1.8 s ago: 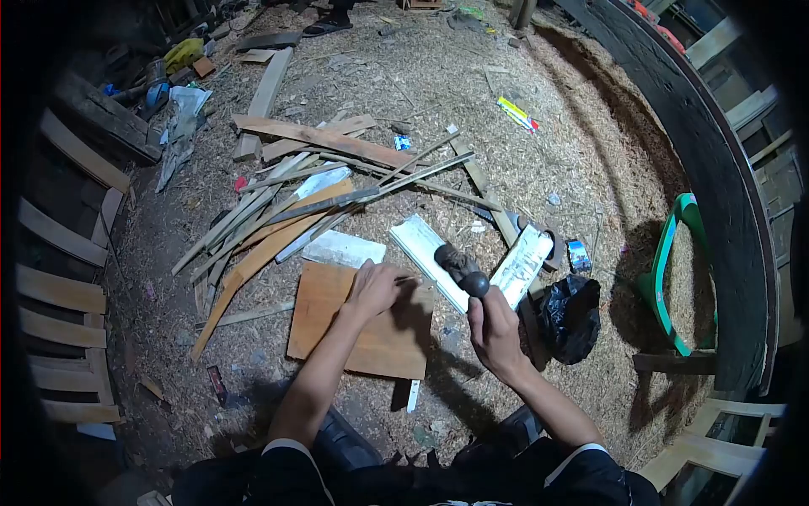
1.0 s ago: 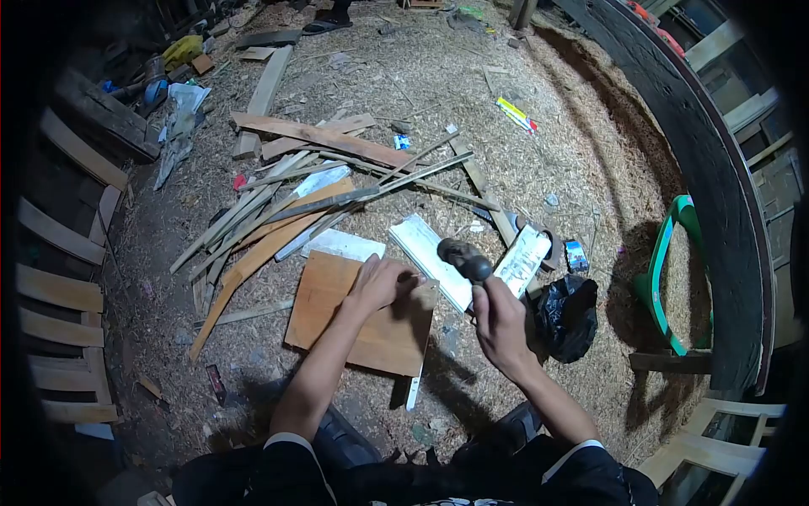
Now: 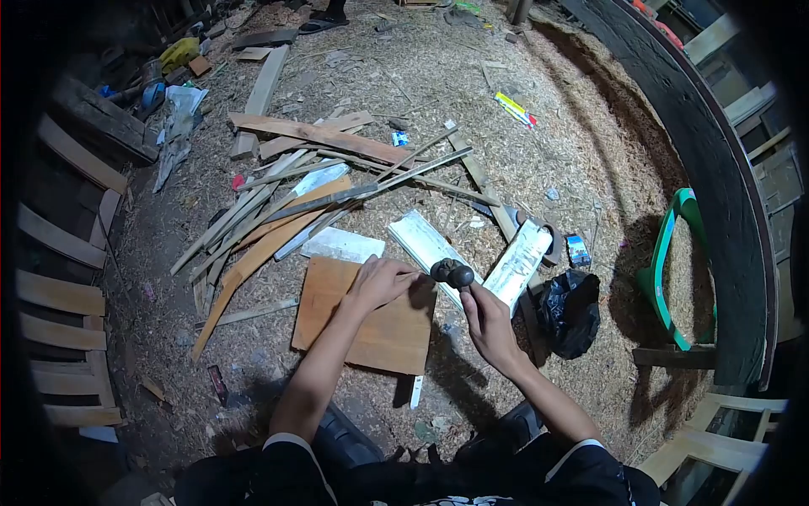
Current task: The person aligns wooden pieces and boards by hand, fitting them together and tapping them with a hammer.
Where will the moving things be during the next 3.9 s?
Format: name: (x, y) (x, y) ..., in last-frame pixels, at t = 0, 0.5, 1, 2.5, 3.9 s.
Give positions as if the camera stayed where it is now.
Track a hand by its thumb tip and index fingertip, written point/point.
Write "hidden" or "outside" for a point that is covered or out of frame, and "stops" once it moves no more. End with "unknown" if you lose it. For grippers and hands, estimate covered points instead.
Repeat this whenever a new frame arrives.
dark ball-peen hammer: (459, 280) (470, 302) (463, 300) (466, 302) (468, 305)
left hand: (415, 278)/(414, 273) (436, 280)/(430, 277) (413, 278)/(404, 275) (425, 278)/(417, 278) (433, 281)/(426, 275)
right hand: (464, 296)/(465, 281) (474, 316)/(474, 293) (463, 314)/(464, 290) (467, 316)/(467, 295) (474, 317)/(474, 301)

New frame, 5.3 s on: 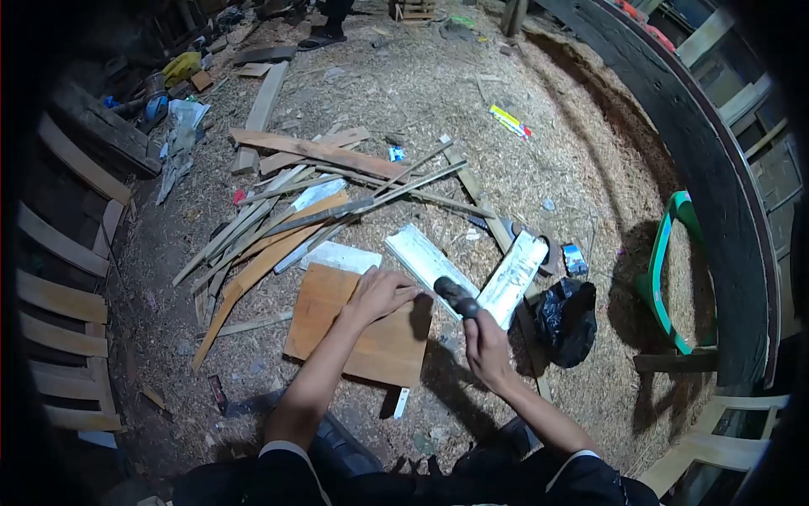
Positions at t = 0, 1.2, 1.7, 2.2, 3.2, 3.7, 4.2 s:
square brown wooden board: (358, 325) (367, 335) (378, 306) (408, 307) (407, 305) (410, 310) (398, 306)
dark ball-peen hammer: (464, 305) (515, 340) stops
left hand: (421, 291)/(413, 286) (410, 299)/(401, 289) (428, 286)/(413, 269) (450, 291)/(443, 273) (450, 286)/(442, 272) (455, 291)/(444, 279) (442, 290)/(433, 276)
right hand: (467, 319)/(468, 304) (436, 323)/(444, 299) (444, 280)/(452, 271) (468, 277)/(468, 278) (464, 268)/(466, 281) (465, 273)/(465, 277) (463, 269)/(473, 255)

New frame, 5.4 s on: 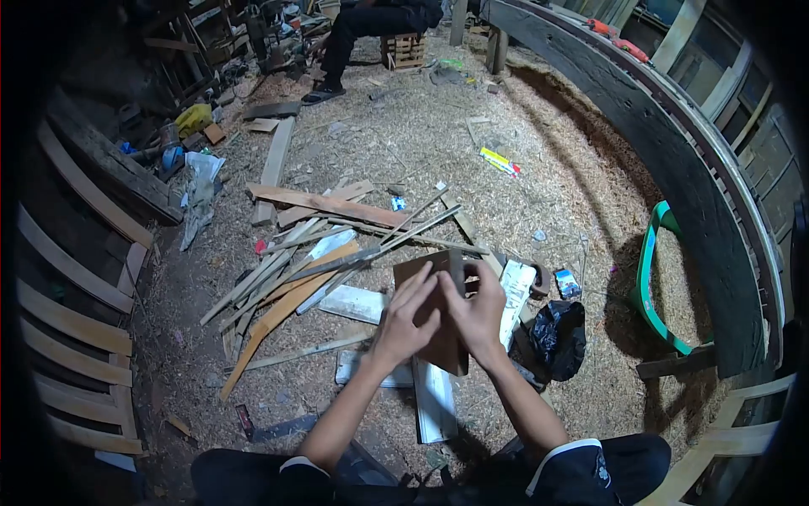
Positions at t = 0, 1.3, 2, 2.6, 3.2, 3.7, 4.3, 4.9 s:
square brown wooden board: (434, 310) (422, 297) (422, 301) (428, 291) (421, 295) (420, 296) (394, 307) (400, 321)
dark ball-peen hammer: (513, 363) (513, 363) (480, 356) (468, 353) (466, 364) (473, 345) (491, 349) (491, 349)
left hand: (443, 313)/(435, 272) (451, 339)/(446, 332) (443, 352)/(432, 343) (452, 339)/(444, 331) (442, 343)/(436, 333) (435, 341)/(429, 335) (360, 307)/(377, 315) (397, 272)/(397, 252)
right hand: (445, 276)/(463, 260) (449, 363)/(459, 321) (476, 369)/(485, 368) (466, 367)/(472, 363) (468, 376)/(475, 371) (474, 360)/(481, 356) (444, 359)/(446, 337) (408, 330)/(434, 300)

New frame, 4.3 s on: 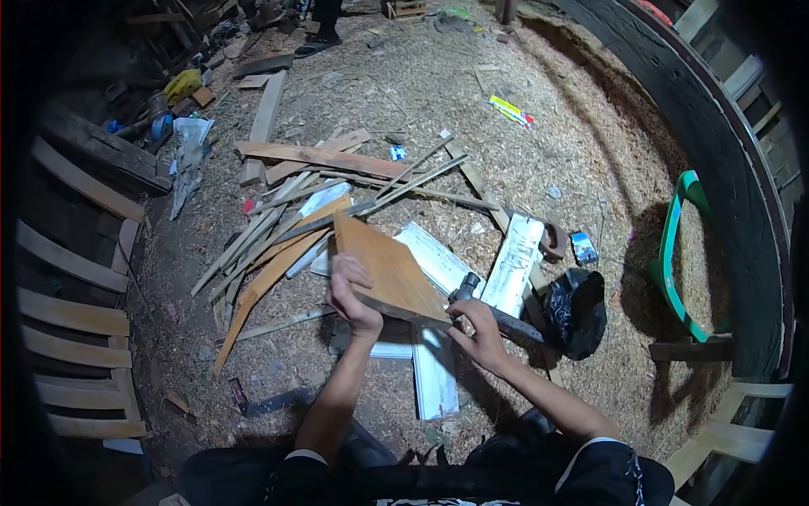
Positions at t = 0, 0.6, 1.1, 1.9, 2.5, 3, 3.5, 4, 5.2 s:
square brown wooden board: (387, 272) (392, 292) (390, 292) (392, 346) (398, 356) (407, 334) (419, 330) stops
dark ball-peen hammer: (498, 318) (498, 318) (498, 318) (501, 318) (473, 298) (464, 276) (476, 268) (480, 254) (485, 260)
left hand: (343, 275)/(365, 283) (386, 231)/(389, 207) (400, 293)/(394, 247) (407, 293)/(396, 253) (422, 317)/(414, 273) (427, 299)/(419, 254) (438, 300)/(430, 255) stops
right hand: (446, 332)/(448, 307) (400, 303)/(433, 267) (433, 255)/(437, 231) (454, 294)/(462, 276) (473, 314)/(478, 299) (466, 298)/(469, 277) (481, 287)/(483, 272) (486, 274)/(489, 254) (487, 281)/(494, 260)

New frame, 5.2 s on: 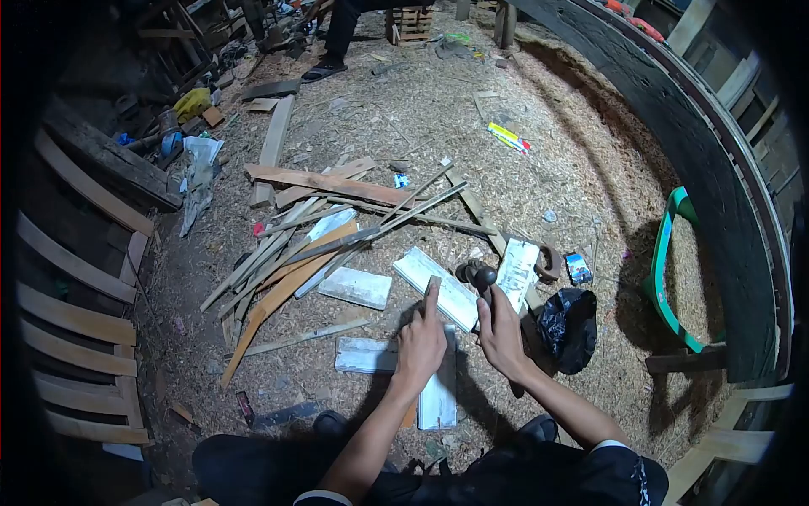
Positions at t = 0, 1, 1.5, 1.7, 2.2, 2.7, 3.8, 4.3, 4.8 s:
square brown wooden board: (421, 349) (415, 358) (417, 360) (403, 357) (395, 359) (389, 359) (382, 361) (384, 364) (391, 361)
dark ball-peen hammer: (482, 282) (498, 344) stops
left hand: (436, 318)/(430, 280) (440, 333)/(456, 313) (452, 348)/(448, 310) (457, 369)/(442, 317) (454, 351)/(442, 315) (444, 346)/(433, 317) (439, 339)/(428, 318) (431, 337)/(431, 323) (443, 333)/(444, 324)
right hand: (482, 302)/(489, 283) (463, 335)/(465, 306) (464, 324)/(470, 310) (452, 324)/(458, 315) (470, 356)/(465, 333) (469, 349)/(463, 330) (445, 368)/(455, 338) (446, 370)/(451, 344) (439, 368)/(448, 346)

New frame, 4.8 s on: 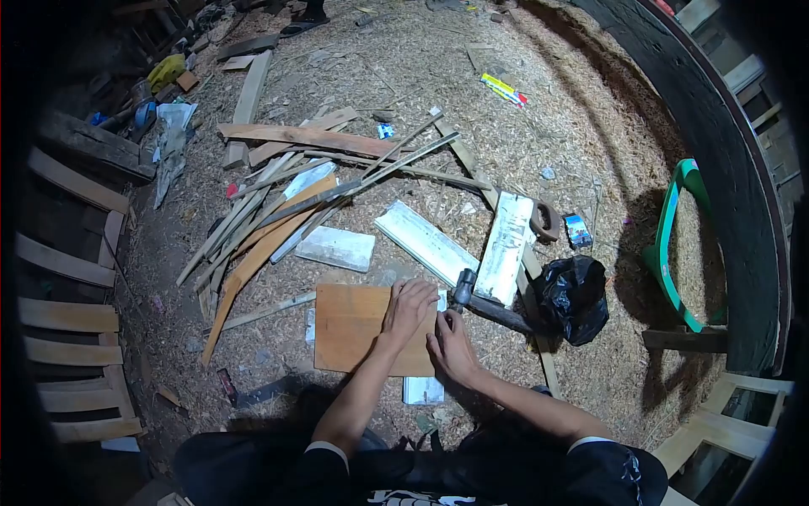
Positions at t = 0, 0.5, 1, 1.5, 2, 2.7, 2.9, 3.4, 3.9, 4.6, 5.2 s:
dark ball-peen hammer: (488, 309) (488, 309) (488, 309) (488, 309) (488, 309) (490, 311) (489, 311) (489, 311) (473, 305) (462, 303) (466, 298)
right hand: (428, 337)/(438, 313) (439, 330)/(443, 309) (440, 331)/(447, 313) (442, 333)/(447, 312) (448, 329)/(452, 314) (477, 310)/(474, 293) (476, 312)/(473, 294) (478, 309)/(475, 293) (469, 310)/(474, 296) (460, 310)/(466, 295) (460, 305)/(472, 291)

